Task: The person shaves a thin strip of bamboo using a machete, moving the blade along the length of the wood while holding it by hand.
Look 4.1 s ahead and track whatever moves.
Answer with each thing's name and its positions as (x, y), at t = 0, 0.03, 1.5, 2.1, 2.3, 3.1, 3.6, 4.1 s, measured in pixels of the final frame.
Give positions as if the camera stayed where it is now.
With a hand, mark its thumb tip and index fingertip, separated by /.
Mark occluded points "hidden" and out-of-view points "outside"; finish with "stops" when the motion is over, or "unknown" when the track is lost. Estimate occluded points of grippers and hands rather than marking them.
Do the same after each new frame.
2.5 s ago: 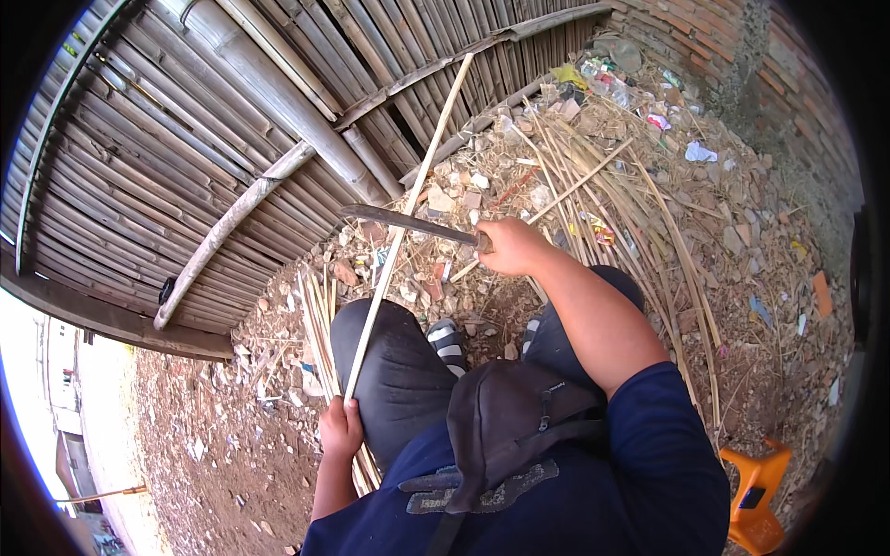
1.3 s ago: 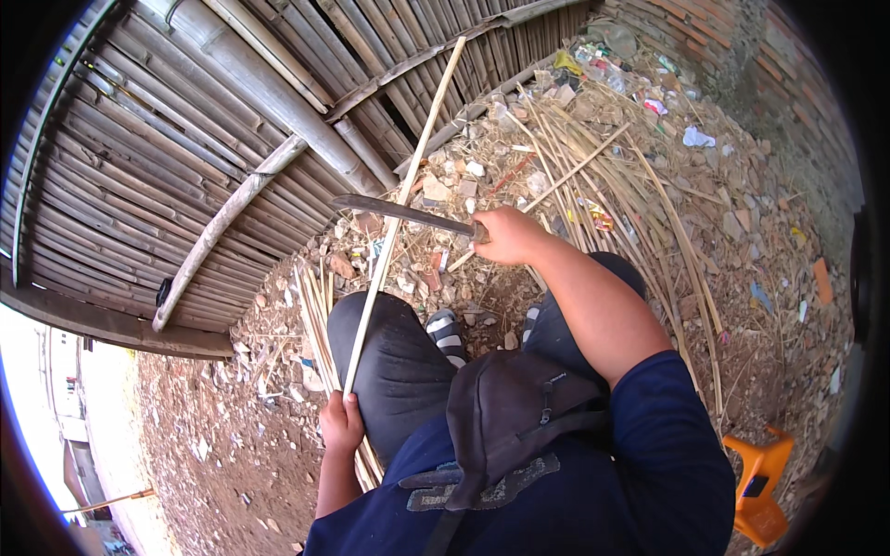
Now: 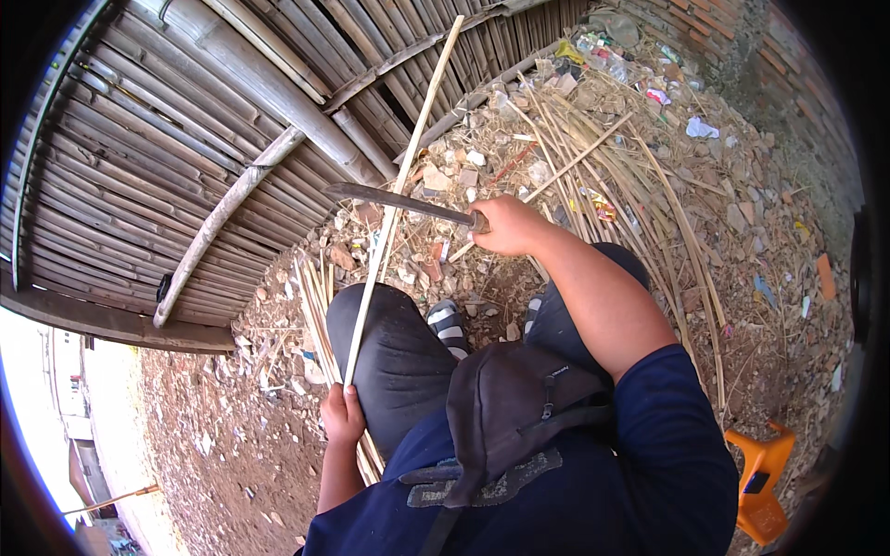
machete: (405, 203) (404, 203) (411, 244) (445, 167) (411, 265) (425, 223) (416, 244) (415, 251)
long thin bamboo strip: (389, 215) (389, 216) (414, 266) (430, 261) (429, 265) (427, 263) (420, 259) (425, 268)
left hand: (349, 385)/(347, 401) (349, 385)/(347, 401) (345, 412)/(346, 422) (351, 394)/(347, 409) (350, 397)/(348, 412) (344, 395)/(346, 417) (345, 394)/(349, 415) (344, 393)/(340, 411)
right hand: (474, 239)/(476, 222) (474, 239)/(476, 222) (490, 250)/(485, 236) (504, 209)/(506, 204) (488, 263)/(488, 254) (499, 243)/(498, 231) (489, 261)/(492, 246) (491, 257)/(495, 245)

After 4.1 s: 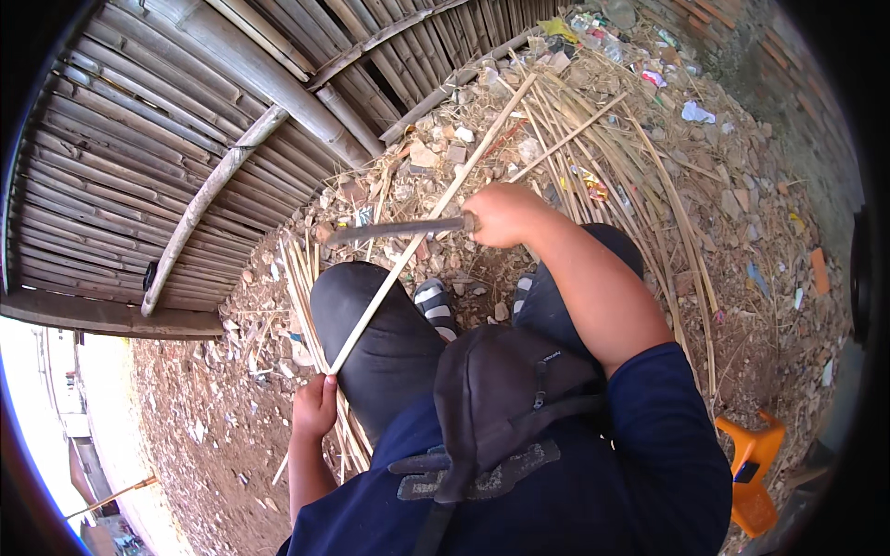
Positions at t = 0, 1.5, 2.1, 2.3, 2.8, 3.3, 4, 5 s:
machete: (402, 228) (399, 243) (421, 158) (409, 199) (410, 202) (413, 211) (444, 142) (490, 89)
long thin bamboo strip: (413, 246) (400, 241) (399, 238) (403, 240) (404, 240) (409, 256) (392, 270) (295, 280)
left hand: (331, 375)/(327, 394) (336, 384)/(333, 397) (337, 377)/(331, 389) (336, 381)/(330, 395) (332, 384)/(327, 396) (325, 389)/(321, 405) (316, 404)/(316, 414) (311, 414)/(318, 426)
right hand: (481, 236)/(486, 223) (475, 245)/(477, 226) (492, 200)/(492, 192) (489, 224)/(486, 213) (484, 228)/(483, 213) (492, 227)/(490, 214) (500, 190)/(506, 178) (517, 152)/(530, 140)

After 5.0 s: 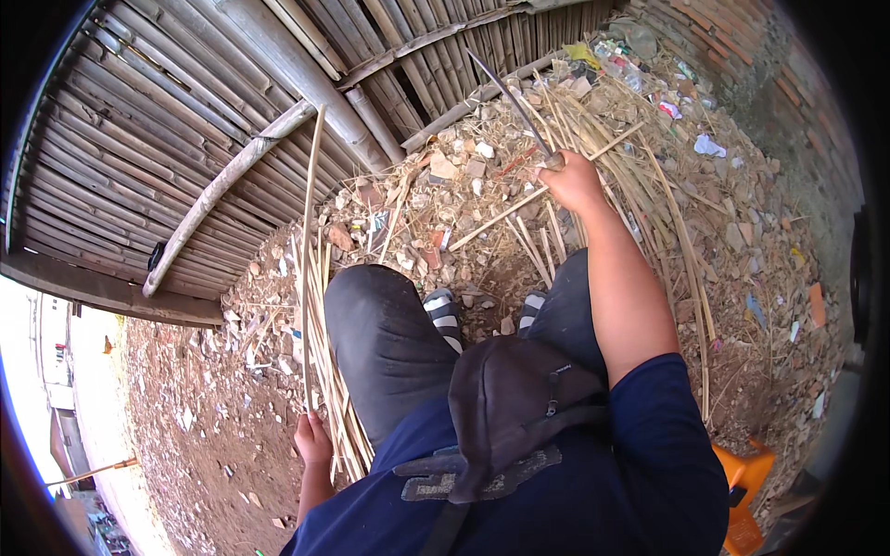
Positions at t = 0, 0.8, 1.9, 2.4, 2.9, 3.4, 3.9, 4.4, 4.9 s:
machete: (516, 108) (531, 141) (532, 177) (496, 187) (498, 186) (594, 198) (679, 292) (668, 320) (649, 327)
long thin bamboo strip: (305, 278) (350, 331) (357, 324) (346, 323) (331, 333) hidden hidden hidden hidden
left hand: (310, 413)/(317, 426) (367, 417)/(340, 414) (363, 412)/(353, 421) (377, 417)/(361, 425) (368, 422)/(340, 416) (343, 407)/(327, 401) (333, 410)/(318, 402) (342, 398)/(328, 389) (345, 393)/(332, 384)
right hand: (537, 171)/(549, 160) (554, 190)/(569, 184) (549, 225)/(564, 211) (539, 230)/(557, 204) (540, 233)/(554, 206) (607, 236)/(616, 230) (683, 333)/(689, 337) (670, 372)/(672, 370) (638, 381)/(643, 379)

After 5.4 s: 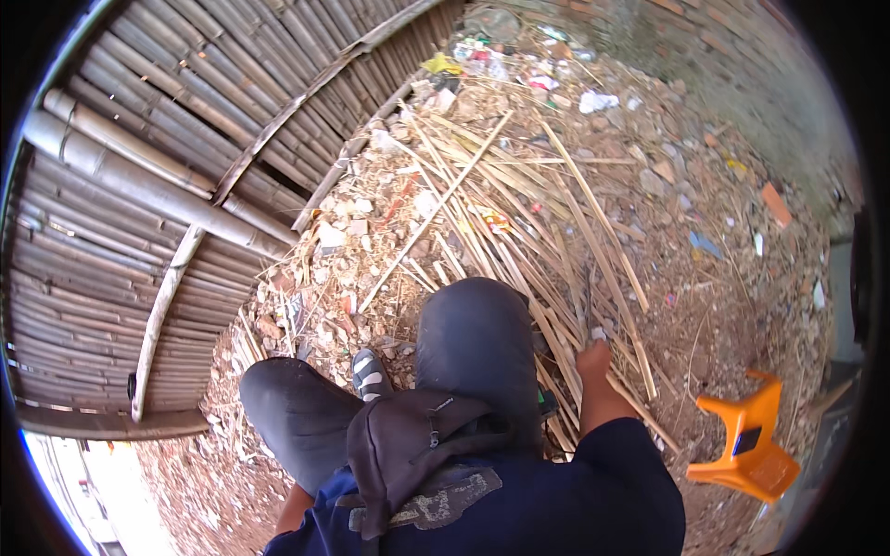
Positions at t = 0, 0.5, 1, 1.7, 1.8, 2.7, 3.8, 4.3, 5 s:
machete: (587, 299) (589, 321) (585, 262) (361, 350) (348, 349) (277, 347) (296, 281) (283, 333) (256, 291)
flat pale bamboo strip: (581, 350) (587, 341) (564, 260) (353, 377) (339, 387) (291, 342) (305, 344) (293, 339) (260, 259)
left hand: (331, 470)/(321, 468) (317, 440)/(310, 437) (241, 393)/(228, 389) (279, 413)/(251, 390) (276, 416)/(258, 405) (294, 452)/(291, 463) (294, 443)/(288, 456) (293, 441)/(290, 453) (334, 371)/(316, 348)
right hand: (584, 353)/(593, 345) (596, 374)/(601, 362) (598, 329)/(608, 307) (451, 378)/(432, 341) (439, 371)/(423, 336) (338, 327)/(330, 314) (354, 295)/(354, 280) (335, 340)/(339, 317) (286, 348)/(287, 341)

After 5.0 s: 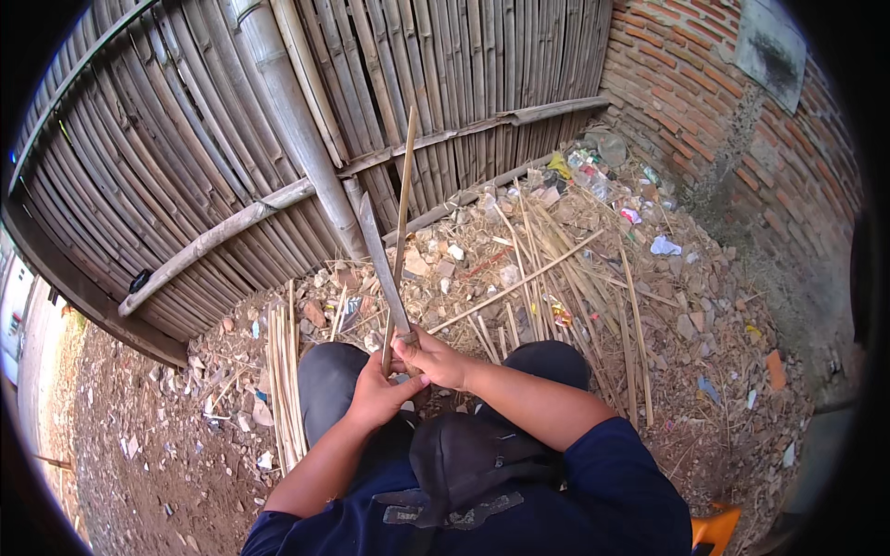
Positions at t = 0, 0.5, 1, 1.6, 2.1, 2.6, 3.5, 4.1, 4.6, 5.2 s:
machete: (385, 275) (421, 281) (348, 251) (362, 255) (372, 259) (372, 261) (386, 257) (390, 256) (390, 258) (411, 260)
flat pale bamboo strip: (399, 250) (422, 251) (341, 222) (356, 233) (367, 238) (370, 235) (385, 235) (391, 231) (393, 230) (412, 205)
orange plastic stool: (713, 534) (713, 534) (713, 534) (713, 534) (722, 525) (726, 525) (693, 554) outside outside hidden
left hand: (425, 378)/(406, 353) (433, 367)/(422, 344) (376, 309)/(359, 302) (381, 314)/(364, 308) (387, 319)/(374, 313) (385, 319)/(375, 319) (395, 321)/(387, 316) (396, 322)/(382, 314) (400, 330)/(383, 313) (411, 344)/(395, 317)
right hand: (397, 339)/(382, 334) (566, 311)/(559, 312) (629, 542)/(618, 542) (672, 511)/(663, 516) stops

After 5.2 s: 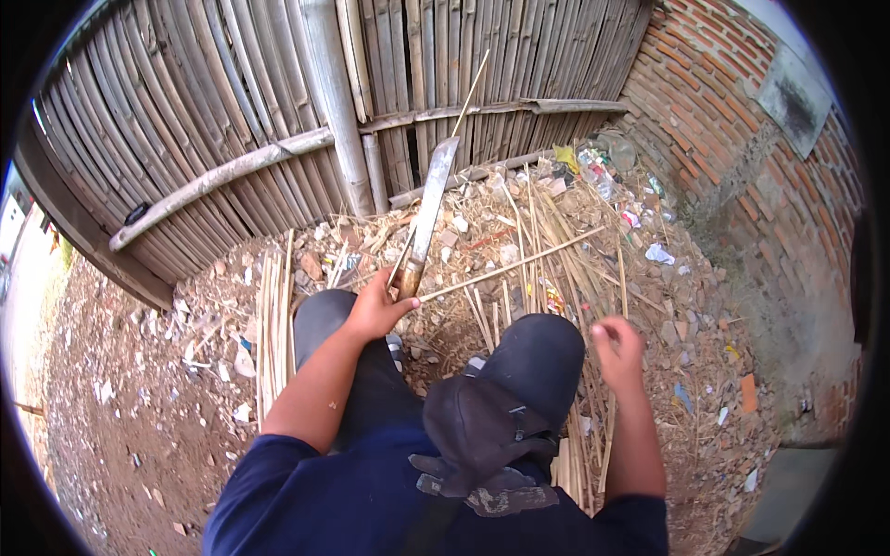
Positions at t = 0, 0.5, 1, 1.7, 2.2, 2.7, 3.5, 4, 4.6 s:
machete: (427, 220) (398, 212) (427, 197) (402, 231) (388, 250) (374, 271) (371, 302) (368, 308) (389, 269)
flat pale bamboo strip: (437, 167) (408, 150) (442, 163) (356, 256) (363, 274) (361, 275) (374, 278) stops
left hand: (416, 302)/(402, 273) (408, 301)/(389, 275) (413, 299)/(399, 282) (311, 384)/(309, 390) (311, 385)/(301, 392) (313, 374)/(300, 388) stops
right hand: (596, 329)/(596, 326) (405, 280)/(409, 262) (419, 268)/(422, 260) (443, 277)/(452, 264) (440, 287)/(443, 270) (433, 297)/(431, 277) (431, 320)/(434, 299) (426, 320)/(428, 304) (444, 294)/(450, 277)

